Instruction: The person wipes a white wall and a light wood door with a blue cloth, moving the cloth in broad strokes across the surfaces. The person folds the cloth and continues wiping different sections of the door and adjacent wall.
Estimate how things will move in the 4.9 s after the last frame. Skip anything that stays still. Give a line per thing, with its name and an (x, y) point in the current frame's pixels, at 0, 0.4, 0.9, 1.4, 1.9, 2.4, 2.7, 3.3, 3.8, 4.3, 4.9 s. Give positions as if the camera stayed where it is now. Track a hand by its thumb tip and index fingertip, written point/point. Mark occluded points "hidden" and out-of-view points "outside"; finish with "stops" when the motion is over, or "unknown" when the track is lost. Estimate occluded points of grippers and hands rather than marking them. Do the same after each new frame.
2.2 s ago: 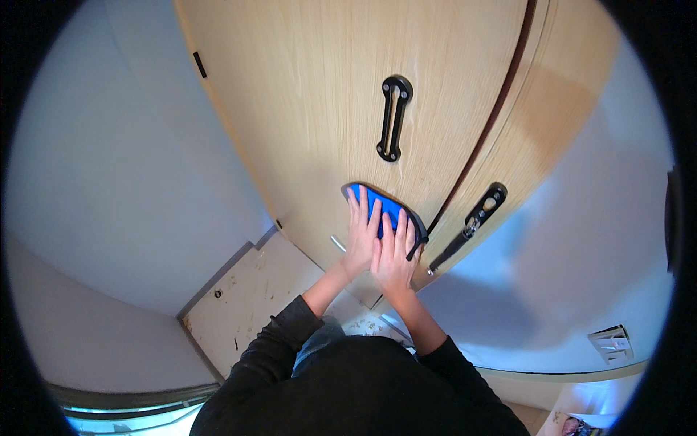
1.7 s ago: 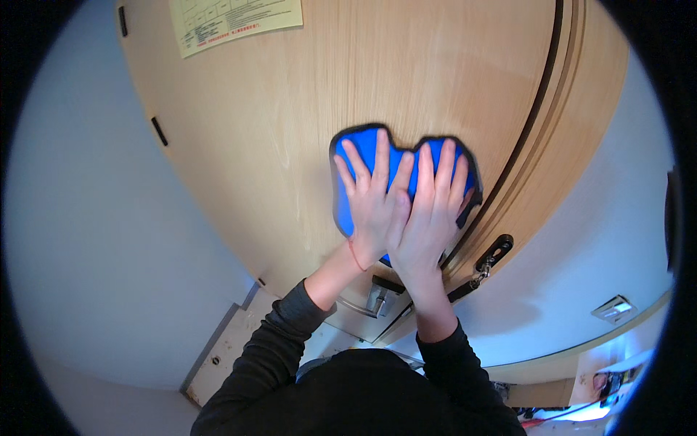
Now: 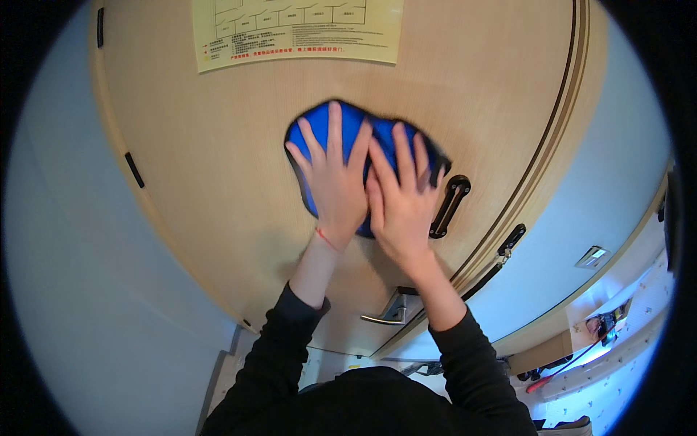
blue cloth with black trim: (364, 166) (374, 207) (364, 251) (335, 299) (342, 252) (352, 189) (356, 156) (353, 130) (258, 125) (316, 286) (337, 283)
left hand: (373, 155)/(368, 119) (377, 217)/(385, 190) (366, 256)/(370, 235) (337, 309)/(337, 299) (345, 258)/(338, 243) (357, 193)/(345, 160) (361, 162)/(343, 125) (353, 126)/(345, 87) (256, 126)/(241, 94) (308, 291)/(304, 274) (340, 286)/(347, 275)
right hand: (375, 177)/(378, 141) (379, 224)/(387, 199) (380, 264)/(383, 242) (336, 314)/(342, 295) (347, 264)/(351, 242) (368, 198)/(366, 167) (367, 165)/(367, 133) (369, 125)/(362, 91) (263, 126)/(256, 102) (315, 295)/(314, 282) (346, 286)/(358, 276)

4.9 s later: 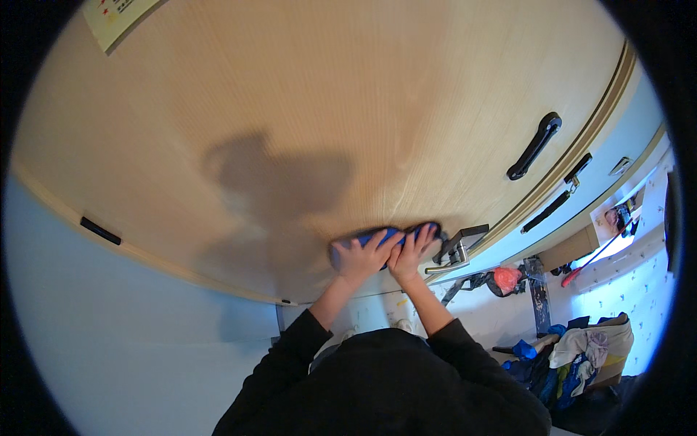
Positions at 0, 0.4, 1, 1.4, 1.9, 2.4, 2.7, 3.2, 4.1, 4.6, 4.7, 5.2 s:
blue cloth with black trim: (386, 242) (405, 236) (363, 253) (346, 237) (299, 205) (321, 263) (234, 196) (225, 220) (250, 243) (276, 188) (292, 211) (248, 186)
left hand: (390, 245)/(394, 230) (408, 239)/(416, 224) (361, 253)/(359, 246) (346, 241)/(337, 237) (298, 206)/(280, 189) (322, 270)/(313, 268) (238, 197)/(212, 177) (232, 221)/(213, 204) (250, 247)/(225, 237) (286, 199)/(265, 174) (302, 219)/(284, 202) (248, 193)/(209, 173)
right hand: (394, 241)/(406, 227) (411, 241)/(436, 223) (371, 261)/(377, 243) (348, 246)/(347, 236) (312, 212)/(297, 192) (339, 276)/(328, 271) (255, 211)/(233, 194) (237, 232)/(222, 220) (265, 264)/(247, 254) (290, 198)/(278, 183) (302, 225)/(293, 212) (273, 196)/(252, 174)

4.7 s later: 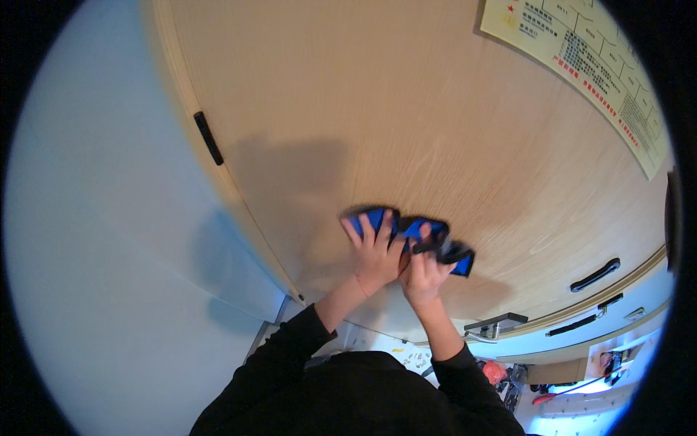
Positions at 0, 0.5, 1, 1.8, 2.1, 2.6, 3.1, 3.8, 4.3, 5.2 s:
blue cloth with black trim: (407, 234) (405, 197) (331, 207) (271, 170) (221, 111) (275, 219) (286, 198) (333, 225) (353, 258) (299, 223)
left hand: (407, 245)/(405, 223) (395, 201)/(375, 164) (324, 204)/(291, 181) (266, 182)/(237, 155) (215, 101)/(189, 76) (274, 228)/(262, 214) (293, 204)/(276, 179) (336, 236)/(335, 222) (353, 274)/(355, 256) (296, 222)/(289, 206)
right hand: (410, 251)/(412, 237) (421, 219)/(420, 192) (334, 228)/(317, 207) (264, 180)/(249, 153) (218, 112)/(205, 88) (273, 238)/(263, 220) (286, 222)/(275, 201) (340, 242)/(335, 233) (366, 280)/(366, 263) (300, 242)/(293, 222)

